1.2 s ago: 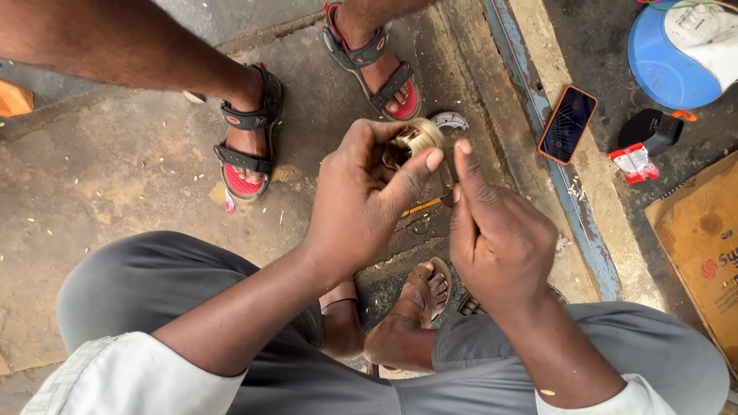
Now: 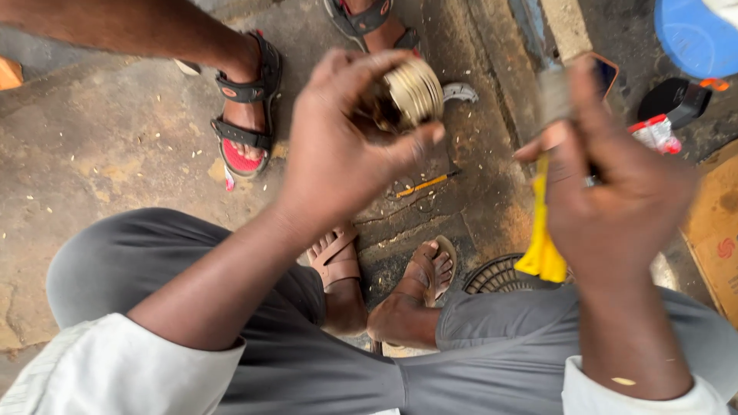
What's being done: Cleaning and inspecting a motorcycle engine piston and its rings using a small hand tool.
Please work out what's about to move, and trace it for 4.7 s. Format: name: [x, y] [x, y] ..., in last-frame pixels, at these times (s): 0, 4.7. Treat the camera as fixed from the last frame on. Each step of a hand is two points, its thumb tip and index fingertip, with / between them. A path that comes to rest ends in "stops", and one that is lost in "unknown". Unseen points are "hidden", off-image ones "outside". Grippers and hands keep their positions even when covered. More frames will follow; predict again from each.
metal engine piston: [404, 96] [441, 166]
yellow utility knife: [547, 184] [494, 239]
left hand: [437, 136]/[409, 51] [465, 189]/[437, 136]
right hand: [552, 129]/[564, 85] [483, 170]/[487, 127]

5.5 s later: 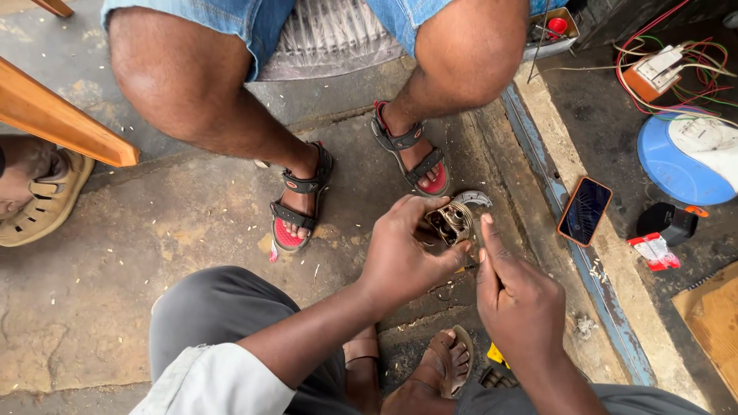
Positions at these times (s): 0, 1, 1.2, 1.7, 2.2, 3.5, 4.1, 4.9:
metal engine piston: [447, 225] [450, 242] [442, 224] [450, 239] [453, 235] [452, 224] [450, 223] [442, 217]
yellow utility knife: [489, 305] [491, 300] [486, 307] [489, 298] [490, 289] hidden hidden hidden
left hand: [469, 248]/[449, 205] [471, 259]/[452, 218] [464, 248]/[443, 209] [468, 260]/[449, 218] [472, 252]/[450, 213] [469, 241]/[449, 219] [448, 226]/[444, 221] [440, 215]/[439, 222]

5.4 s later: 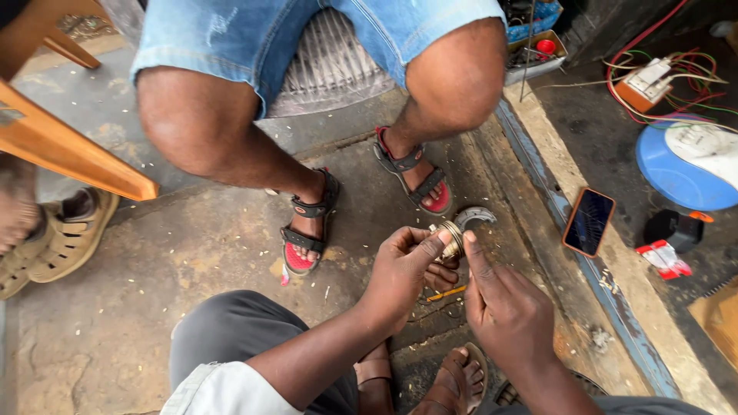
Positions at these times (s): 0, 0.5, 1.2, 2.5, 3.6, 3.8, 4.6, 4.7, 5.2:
metal engine piston: [446, 242] [459, 254] [457, 246] [457, 254] [440, 242] [445, 239] [439, 241] [439, 242] [447, 245]
left hand: [444, 235]/[444, 244] [451, 239]/[450, 251] [452, 236]/[449, 244] [452, 247]/[451, 250] [452, 250]/[451, 224] [458, 257]/[450, 218] [452, 261]/[445, 218] [453, 261]/[446, 218] [456, 267]/[448, 219]

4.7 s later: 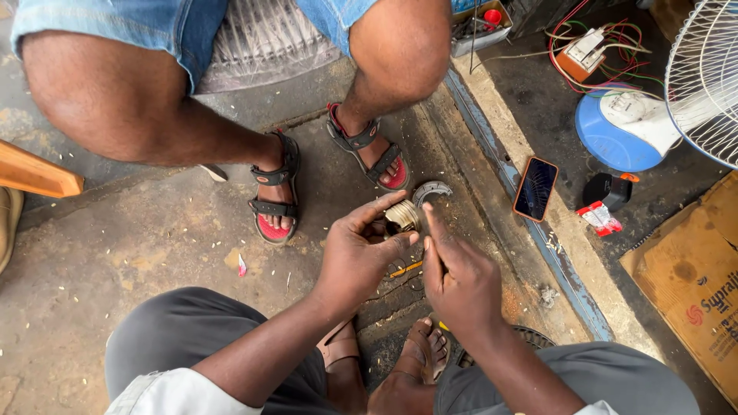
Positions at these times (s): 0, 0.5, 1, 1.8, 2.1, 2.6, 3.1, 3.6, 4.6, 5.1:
metal engine piston: [399, 219] [406, 222] [391, 212] [407, 225] [410, 226] [404, 227] [400, 220] [388, 211] [378, 201] [378, 203]
yellow utility knife: [437, 282] [438, 278] [434, 287] hidden hidden hidden hidden [467, 257] [532, 241] [523, 238]
left hand: [413, 238]/[405, 194] [417, 244]/[407, 195] [411, 235]/[400, 190] [418, 239]/[406, 202] [421, 244]/[411, 207] [421, 250]/[409, 200] [419, 241]/[401, 195] [413, 233]/[392, 191] [387, 206]/[379, 194] [395, 221]/[379, 184]
right hand: [428, 243]/[430, 203] [428, 240]/[432, 199] [424, 247]/[428, 207] [429, 246]/[435, 204] [433, 245]/[438, 205] [428, 247]/[431, 206] [427, 243]/[430, 205] [459, 223]/[463, 184] [535, 197]/[543, 166] [520, 199]/[528, 164]

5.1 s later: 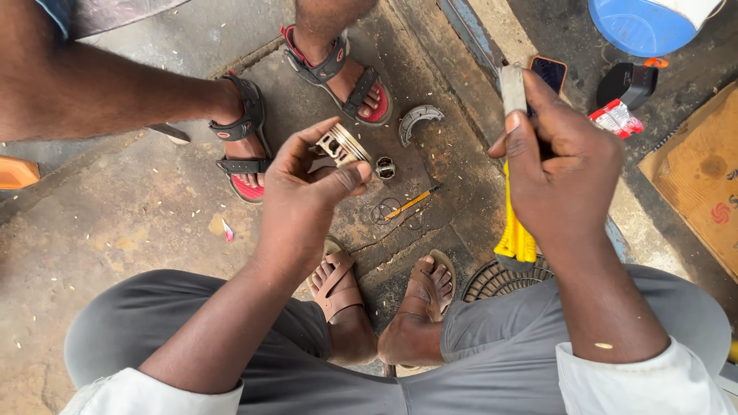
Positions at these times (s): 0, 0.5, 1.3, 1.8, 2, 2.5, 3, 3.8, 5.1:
metal engine piston: [340, 148] [358, 151] [357, 155] [356, 146] [371, 155] [373, 162] [362, 155] [357, 158] [358, 161]
yellow utility knife: [517, 167] [478, 190] [415, 227] [418, 230] [425, 219] [417, 217] [417, 222] [415, 231] hidden
left hand: [362, 166]/[340, 124] [368, 165]/[361, 135] [390, 190]/[350, 127] [389, 178]/[353, 124] [395, 182]/[367, 131] [396, 181]/[370, 137] [382, 171]/[362, 134] [376, 173]/[361, 144] [373, 169]/[362, 145]
right hand: [511, 118]/[519, 70] [403, 190]/[389, 139] [414, 178]/[403, 133] [416, 179]/[407, 133] [420, 171]/[414, 129] [412, 174]/[405, 126] [411, 176]/[403, 127] [402, 182]/[394, 133] [399, 186]/[388, 140]

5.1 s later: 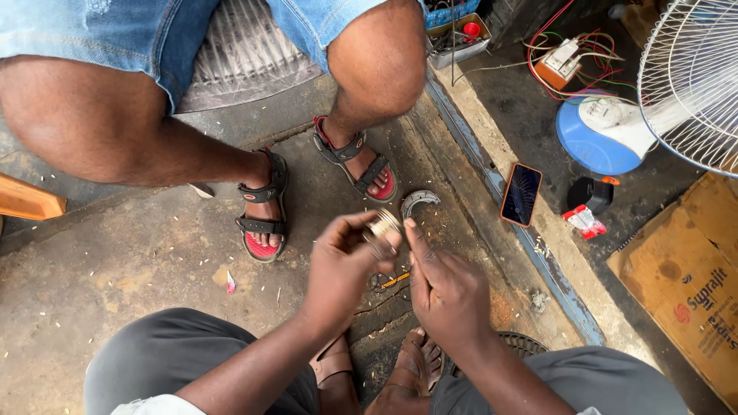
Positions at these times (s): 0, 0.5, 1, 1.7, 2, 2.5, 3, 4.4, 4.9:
metal engine piston: [381, 232] [343, 195] [349, 200] [363, 215] [356, 211] [363, 218] stops
yellow utility knife: hidden [466, 262] [508, 245] [521, 246] [555, 235] [570, 231] [530, 235] [526, 231] [525, 231]
left hand: [394, 240]/[383, 219] [340, 198]/[335, 185] [347, 200]/[343, 192] [371, 226]/[361, 199] [365, 223]/[354, 196] [369, 229]/[361, 200] stops
right hand: [414, 256]/[411, 219] [457, 225]/[464, 186] [514, 200]/[528, 161] [529, 199]/[546, 159] [570, 186]/[589, 152] [589, 184]/[613, 151] [539, 190]/[553, 158] [532, 191]/[541, 165] [532, 191]/[539, 164]

